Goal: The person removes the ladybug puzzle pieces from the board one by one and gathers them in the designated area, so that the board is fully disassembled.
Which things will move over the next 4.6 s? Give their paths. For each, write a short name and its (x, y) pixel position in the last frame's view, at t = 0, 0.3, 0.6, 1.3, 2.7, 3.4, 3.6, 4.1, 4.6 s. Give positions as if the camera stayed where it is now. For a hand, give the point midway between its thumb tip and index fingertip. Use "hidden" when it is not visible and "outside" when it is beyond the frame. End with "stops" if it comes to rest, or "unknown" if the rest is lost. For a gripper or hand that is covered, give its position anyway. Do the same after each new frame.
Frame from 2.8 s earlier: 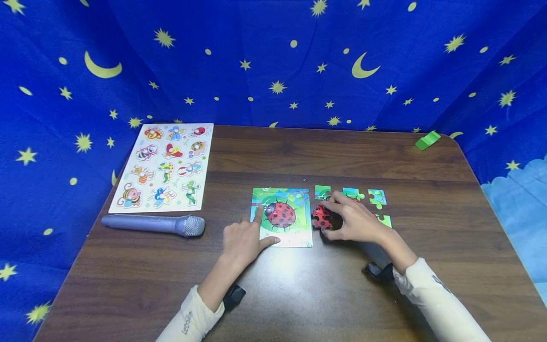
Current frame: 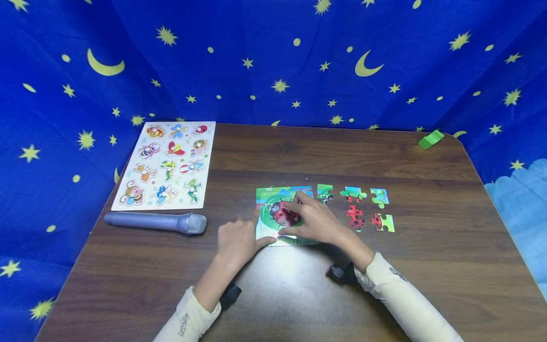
jigsaw piece with ladybug head: (273, 212) (272, 212) (272, 213) (270, 212) (269, 211) (294, 208) (308, 208) (327, 209) (329, 210)
right hand: (279, 221) (272, 220) (272, 223) (269, 226) (267, 218) (293, 214) (304, 215) (325, 214) (327, 214)

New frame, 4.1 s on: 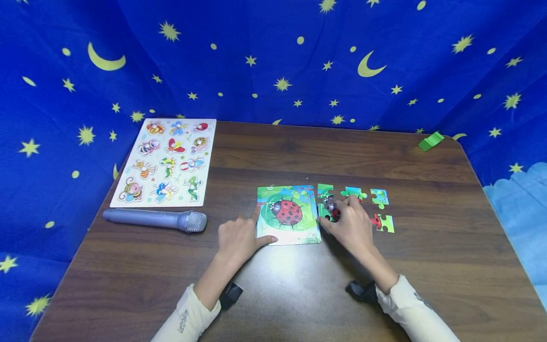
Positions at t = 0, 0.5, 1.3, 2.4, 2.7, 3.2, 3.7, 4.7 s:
left hand: (266, 221) (266, 222) (266, 221) (283, 234) stops
right hand: (325, 214) (327, 214) (314, 219) (301, 230) stops

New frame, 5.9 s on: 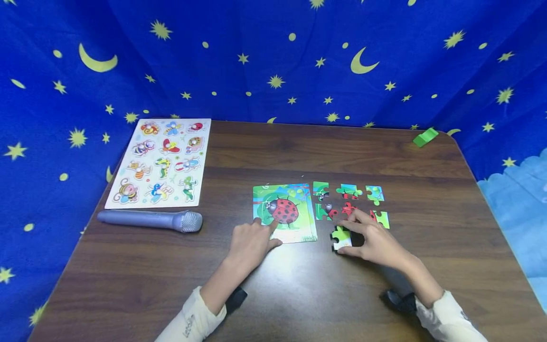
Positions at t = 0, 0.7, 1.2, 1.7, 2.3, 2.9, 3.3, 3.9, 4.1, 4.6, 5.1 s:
light green corner jigsaw piece: (341, 238) (380, 246) stops
right hand: (338, 238) (374, 246) (376, 245) (365, 241) (321, 237) (280, 231) (276, 231) (277, 232) (277, 232) (282, 227) (281, 228)

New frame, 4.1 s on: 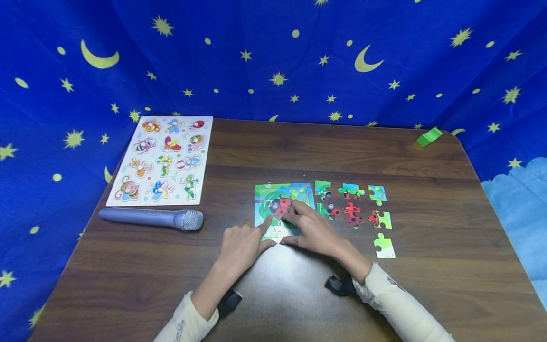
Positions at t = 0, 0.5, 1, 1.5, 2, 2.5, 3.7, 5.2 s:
green edge jigsaw piece with ladybug legs: (288, 231) (288, 229) (288, 228) (289, 227) (288, 227) (321, 231) (351, 240) (354, 240)
left hand: (272, 230) (272, 230) (272, 230) (272, 230) (272, 230) (272, 230) (271, 230) (259, 224)
right hand: (279, 231) (283, 227) (282, 227) (283, 230) (285, 229) (318, 231) (346, 241) (267, 226)

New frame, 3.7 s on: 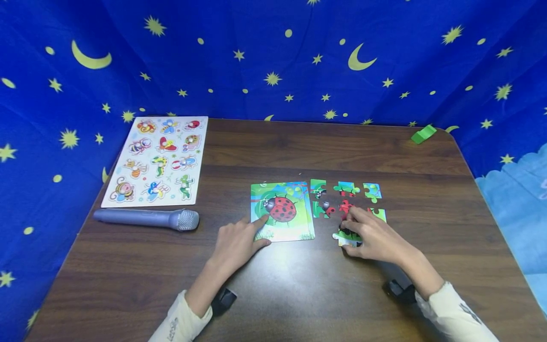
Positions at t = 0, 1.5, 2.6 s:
green leaf corner jigsaw piece: (268, 231) (264, 228) (290, 222)
left hand: (267, 228) (255, 223) (255, 224)
right hand: (341, 238) (263, 225) (288, 223)

